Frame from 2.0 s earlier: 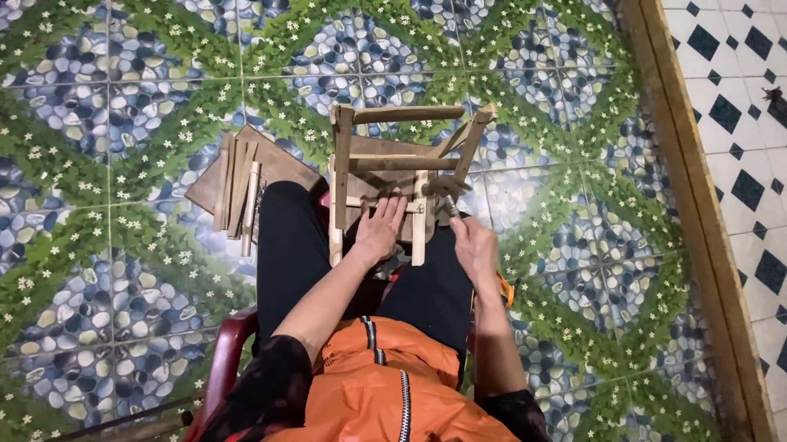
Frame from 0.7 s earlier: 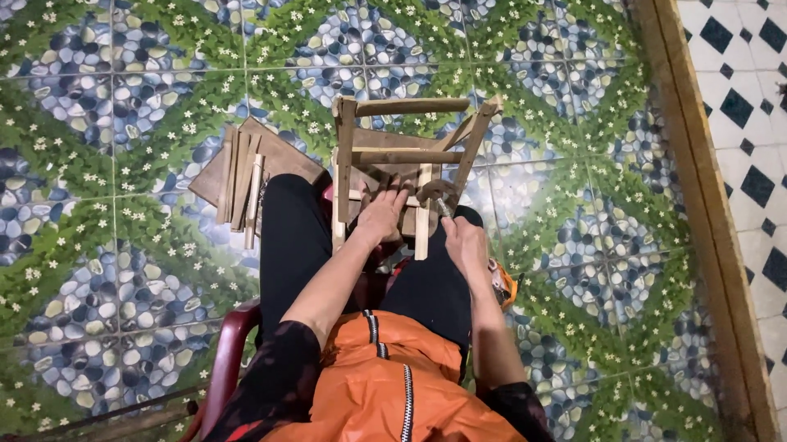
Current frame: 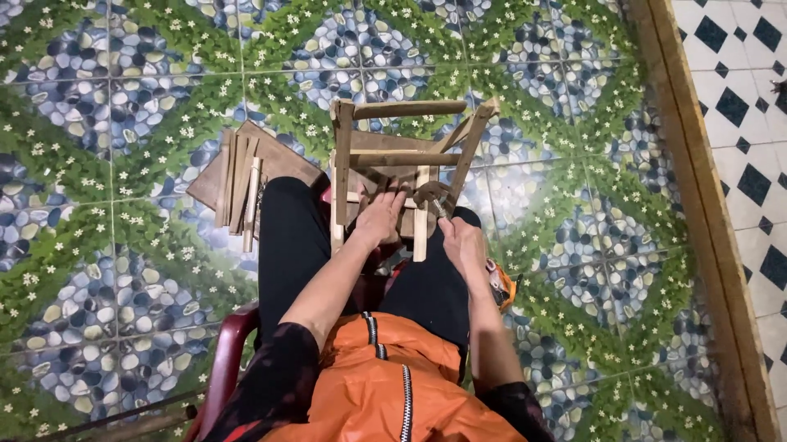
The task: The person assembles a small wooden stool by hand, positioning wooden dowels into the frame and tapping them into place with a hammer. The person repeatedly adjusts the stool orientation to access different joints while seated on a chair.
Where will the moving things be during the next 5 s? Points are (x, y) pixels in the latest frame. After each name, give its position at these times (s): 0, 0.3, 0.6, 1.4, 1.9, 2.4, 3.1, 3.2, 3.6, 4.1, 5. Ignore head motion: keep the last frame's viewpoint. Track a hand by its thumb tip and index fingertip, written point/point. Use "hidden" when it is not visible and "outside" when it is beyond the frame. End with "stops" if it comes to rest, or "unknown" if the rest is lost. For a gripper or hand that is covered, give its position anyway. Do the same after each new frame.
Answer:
claw hammer: (440, 210) (457, 204) (441, 212) (446, 210) (442, 213) (444, 213) (442, 215) (444, 215) (442, 215) (450, 208) (443, 214)
right hand: (442, 220)/(449, 235) (457, 213)/(463, 228) (441, 223)/(450, 237) (448, 221)/(455, 236) (443, 224)/(452, 236) (445, 223)/(453, 238) (443, 226)/(451, 242) (445, 225)/(453, 241) (443, 224)/(449, 239) (451, 217)/(455, 232) (444, 223)/(451, 238)

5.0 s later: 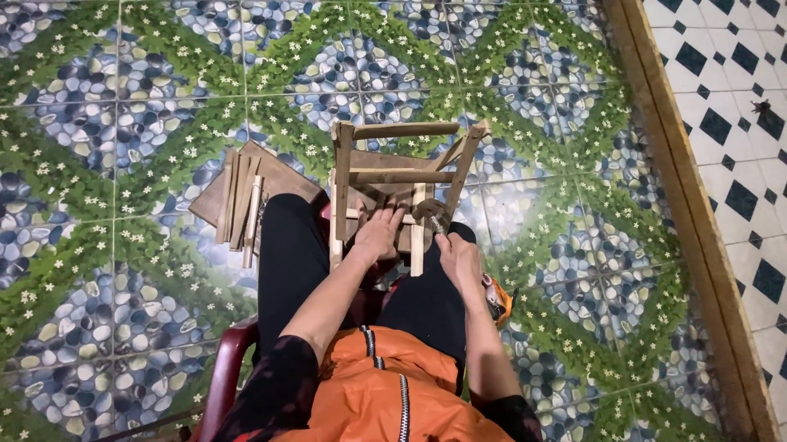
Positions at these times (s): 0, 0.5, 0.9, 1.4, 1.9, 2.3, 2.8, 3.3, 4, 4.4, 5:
left hand: (394, 253)/(400, 209) (391, 251)/(392, 223) (392, 254)/(392, 227) (392, 254)/(393, 226) (391, 254)/(393, 224) (391, 256)/(392, 225) (391, 255)/(394, 224) (387, 275)/(397, 233) (368, 198)/(345, 154) (344, 205)/(321, 171) (349, 208)/(331, 170)
right hand: (438, 236)/(446, 251) (438, 238)/(444, 249) (450, 236)/(451, 227) (445, 239)/(444, 235) (444, 238)/(442, 240) (446, 235)/(445, 237) (454, 233)/(450, 235) (443, 238)/(446, 241) (444, 240)/(445, 245) (444, 240)/(447, 244) (435, 248)/(438, 240)

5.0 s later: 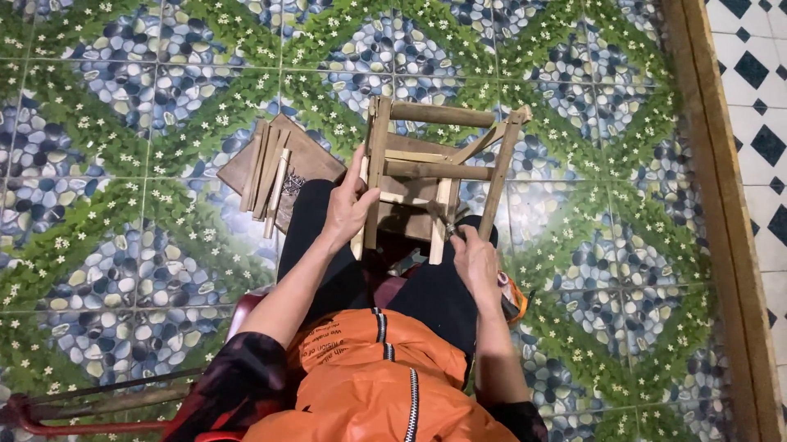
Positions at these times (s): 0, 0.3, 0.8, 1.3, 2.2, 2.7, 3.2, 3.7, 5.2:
claw hammer: (450, 228) (444, 234) (461, 224) (464, 219) (471, 213) (469, 220) (470, 220) (470, 220) (466, 227)
left hand: (373, 187)/(359, 147) (376, 190)/(366, 148) (383, 184)/(380, 144) (381, 176)/(377, 144) (379, 176)/(375, 142) (379, 173)/(375, 138) (363, 177)/(356, 150) (350, 185)/(350, 174) (427, 256)/(441, 241)
right hand: (455, 237)/(459, 230) (449, 246)/(450, 236) (462, 245)/(464, 230) (467, 234)/(468, 220) (474, 228)/(474, 217) (471, 236)/(472, 225) (471, 235)/(472, 225) (472, 236)/(474, 226) (470, 242)/(470, 233)

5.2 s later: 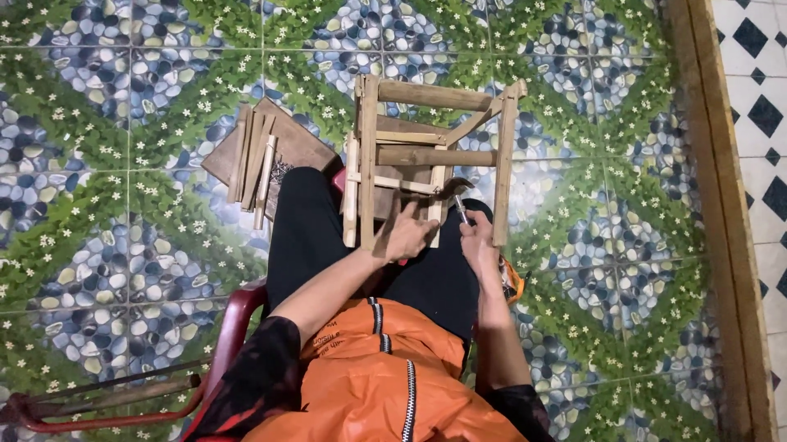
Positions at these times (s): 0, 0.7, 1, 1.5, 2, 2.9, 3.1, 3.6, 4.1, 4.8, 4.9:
left hand: (422, 241)/(436, 224) (408, 228)/(427, 200) (412, 224)/(424, 202) (414, 225)/(412, 219) (412, 212)/(404, 211) (411, 232)/(416, 226) (415, 231)/(416, 224) (415, 218)/(410, 216) (445, 142)/(458, 130) (428, 135)/(455, 127) (427, 136)/(455, 128)
right hand: (466, 224)/(466, 215) (464, 224)/(465, 215) (468, 214)/(468, 203) (467, 214)/(466, 202) (469, 208)/(468, 193) (461, 211)/(458, 204) stops

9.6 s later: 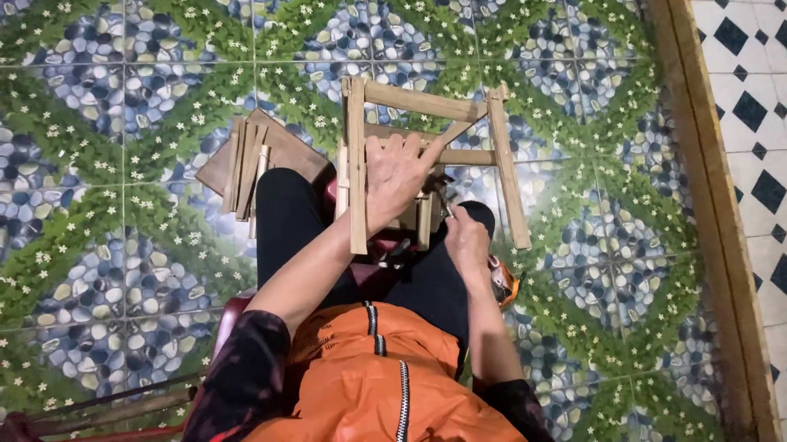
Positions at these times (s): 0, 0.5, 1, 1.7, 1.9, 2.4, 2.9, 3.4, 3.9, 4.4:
left hand: (420, 145)/(443, 139) (416, 146)/(441, 139) (419, 144)/(442, 139) (415, 145)/(440, 140) (416, 143)/(446, 136) (414, 144)/(446, 136) (413, 145)/(441, 137) (430, 211)/(430, 210) (372, 183)/(382, 179) (404, 193)/(397, 196)
right hand: (449, 218)/(451, 206) (462, 208)/(463, 196) (451, 219)/(452, 208) (454, 219)/(455, 208) (459, 211)/(459, 200) (456, 204)/(455, 196) (458, 207)/(458, 201) (457, 229)/(457, 217) (457, 232)/(458, 221) (461, 233)/(459, 224)

